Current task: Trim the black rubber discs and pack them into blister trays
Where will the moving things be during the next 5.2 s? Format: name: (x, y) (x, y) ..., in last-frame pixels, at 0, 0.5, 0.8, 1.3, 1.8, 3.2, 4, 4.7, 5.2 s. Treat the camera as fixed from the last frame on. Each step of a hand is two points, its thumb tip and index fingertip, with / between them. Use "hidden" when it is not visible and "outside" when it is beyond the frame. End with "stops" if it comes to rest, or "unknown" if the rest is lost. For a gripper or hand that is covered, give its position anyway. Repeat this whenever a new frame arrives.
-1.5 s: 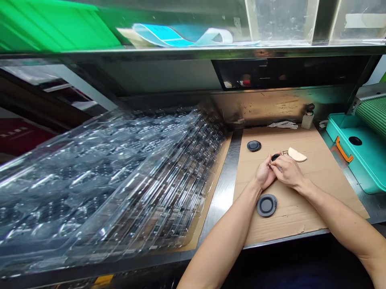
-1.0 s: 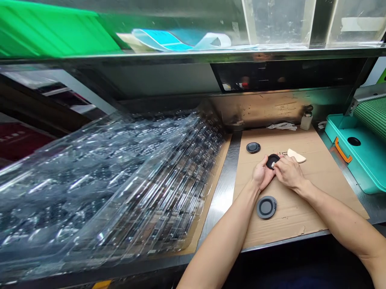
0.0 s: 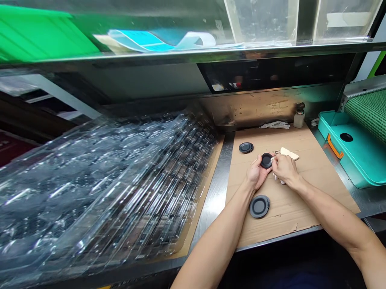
black rubber disc: (266, 161) (258, 157) (256, 158) (259, 158) (253, 156) (247, 180) (248, 204) (251, 215) (267, 209)
small white cloth: (278, 177) (281, 189) (281, 189) (281, 189) (281, 189) (281, 153) (281, 152) (280, 152) (279, 155)
cream half-round sponge: (289, 153) (289, 153) (280, 151) (266, 155) (286, 147) stops
left hand: (261, 154)/(269, 152) (255, 152)/(262, 150) (254, 152)/(262, 151) (258, 152)/(263, 151) (249, 150)/(258, 146) (276, 174)/(249, 152) (271, 188)/(243, 168) (252, 194)/(254, 197) (274, 207)/(267, 186)
right hand: (275, 159)/(275, 161) (270, 162)/(274, 168) (281, 156)/(279, 151) (268, 164)/(265, 163) (286, 152)/(287, 149) (284, 156)/(284, 154) stops

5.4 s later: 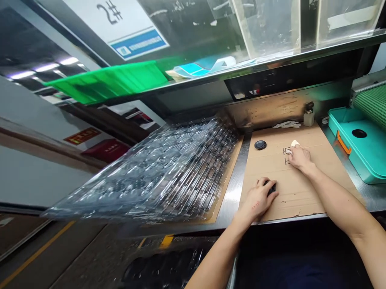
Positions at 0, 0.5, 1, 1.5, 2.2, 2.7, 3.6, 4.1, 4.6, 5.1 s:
black rubber disc: (271, 189) (264, 183) hidden hidden (264, 182) stops
black rubber disc: hidden outside outside outside (268, 153) (271, 151) (271, 150) (270, 151) (269, 152) (275, 154)
small white cloth: (289, 152) (305, 148) (305, 148) (309, 148) (315, 148) (320, 147) (319, 147) (318, 149) (317, 149) (278, 151)
left hand: (274, 190)/(275, 180) (265, 188)/(267, 179) (381, 109)/(378, 102) (379, 106)/(385, 97) (271, 150)/(269, 147) (271, 147)/(270, 145) (267, 144)/(277, 142) (268, 147)/(277, 145) (265, 148)/(276, 147) (272, 146)/(281, 149)
right hand: (291, 154)/(291, 152) (308, 147)/(310, 147) (307, 147)/(307, 145) (309, 147)/(309, 146) (313, 148)/(313, 147) (314, 148)/(315, 148) (313, 148)/(315, 148) (313, 148)/(314, 149) (313, 149)/(314, 149) (277, 152)/(277, 153)

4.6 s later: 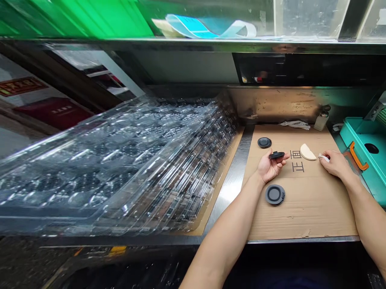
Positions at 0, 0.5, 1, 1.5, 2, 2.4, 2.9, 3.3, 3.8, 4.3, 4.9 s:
black rubber disc: (277, 156) (284, 159) (283, 158) (283, 159) (278, 158) (276, 159) (287, 167) (288, 167) (288, 166) (286, 161) (281, 158)
small white cloth: (324, 158) (284, 154) (287, 153) (282, 160) (301, 165) (301, 148) (287, 158) (287, 158) (291, 160) (299, 166) (299, 173)
left hand: (271, 149)/(285, 151) (281, 148)/(291, 153) (280, 152)/(289, 153) (281, 152)/(288, 153) (270, 148)/(285, 152) (269, 149)/(284, 154) (284, 150)/(296, 168) (286, 151)/(295, 170) (291, 154)/(294, 162) (299, 171)/(288, 151) (295, 167)/(284, 152)
right hand: (322, 158)/(322, 158) (287, 158)/(285, 158) (285, 158)/(285, 161) (287, 162)/(286, 162) (302, 153)/(301, 156) (302, 151)/(299, 152) (290, 160)/(287, 162) (291, 161)/(290, 163) (295, 160)/(294, 162) (294, 163)/(293, 164) (289, 161)/(291, 162)

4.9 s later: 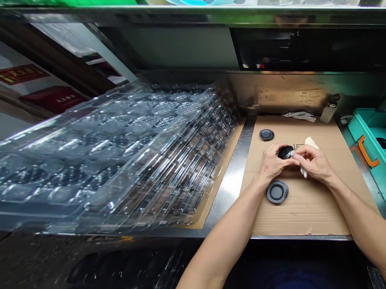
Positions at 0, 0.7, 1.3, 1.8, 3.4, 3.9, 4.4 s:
black rubber disc: (285, 153) (286, 152) (288, 152) (282, 152) (268, 136) stops
black rubber disc: (267, 135) (267, 135) (267, 135) (267, 135) (269, 138) stops
small white cloth: (302, 168) (303, 166) (302, 166) (323, 171) stops
cream half-round sponge: (311, 143) (311, 143) (311, 143) (307, 144) hidden (311, 151) (311, 153)
left hand: (299, 162)/(289, 146) (299, 161)/(283, 134) (298, 158)/(284, 133) (282, 142)/(282, 152) (270, 145)/(267, 128) (272, 148)/(272, 135) (274, 146)/(269, 131)
right hand: (294, 155)/(295, 157) (298, 155)/(297, 157) (298, 155)/(297, 158) (302, 152)/(299, 147) (325, 138)/(321, 147) (305, 157)/(303, 149) (304, 159)/(305, 149)

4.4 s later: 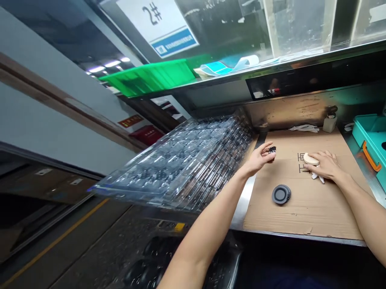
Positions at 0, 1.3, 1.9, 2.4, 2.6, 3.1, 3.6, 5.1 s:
black rubber disc: (271, 149) outside (318, 189) (305, 204) (307, 203) (319, 198) (332, 207) hidden
black rubber disc: (271, 151) outside (327, 204) (327, 204) (327, 204) (327, 204) (332, 210) hidden
left hand: (274, 155)/(272, 143) outside/(335, 277) (328, 201)/(324, 179) (296, 187)/(312, 187) (299, 187)/(315, 187) (329, 207)/(330, 191) (340, 222)/(338, 201) (319, 253)/(318, 241)
right hand: (306, 165)/(308, 156) outside unknown

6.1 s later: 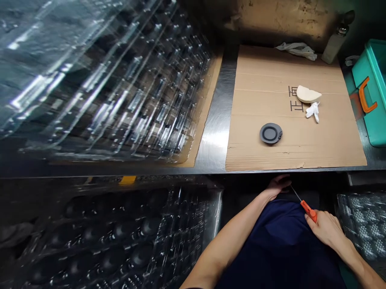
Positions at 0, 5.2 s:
left hand: (292, 182)/(290, 175) (138, 256)/(120, 254)
right hand: (308, 214)/(312, 221) (275, 173)/(275, 176)

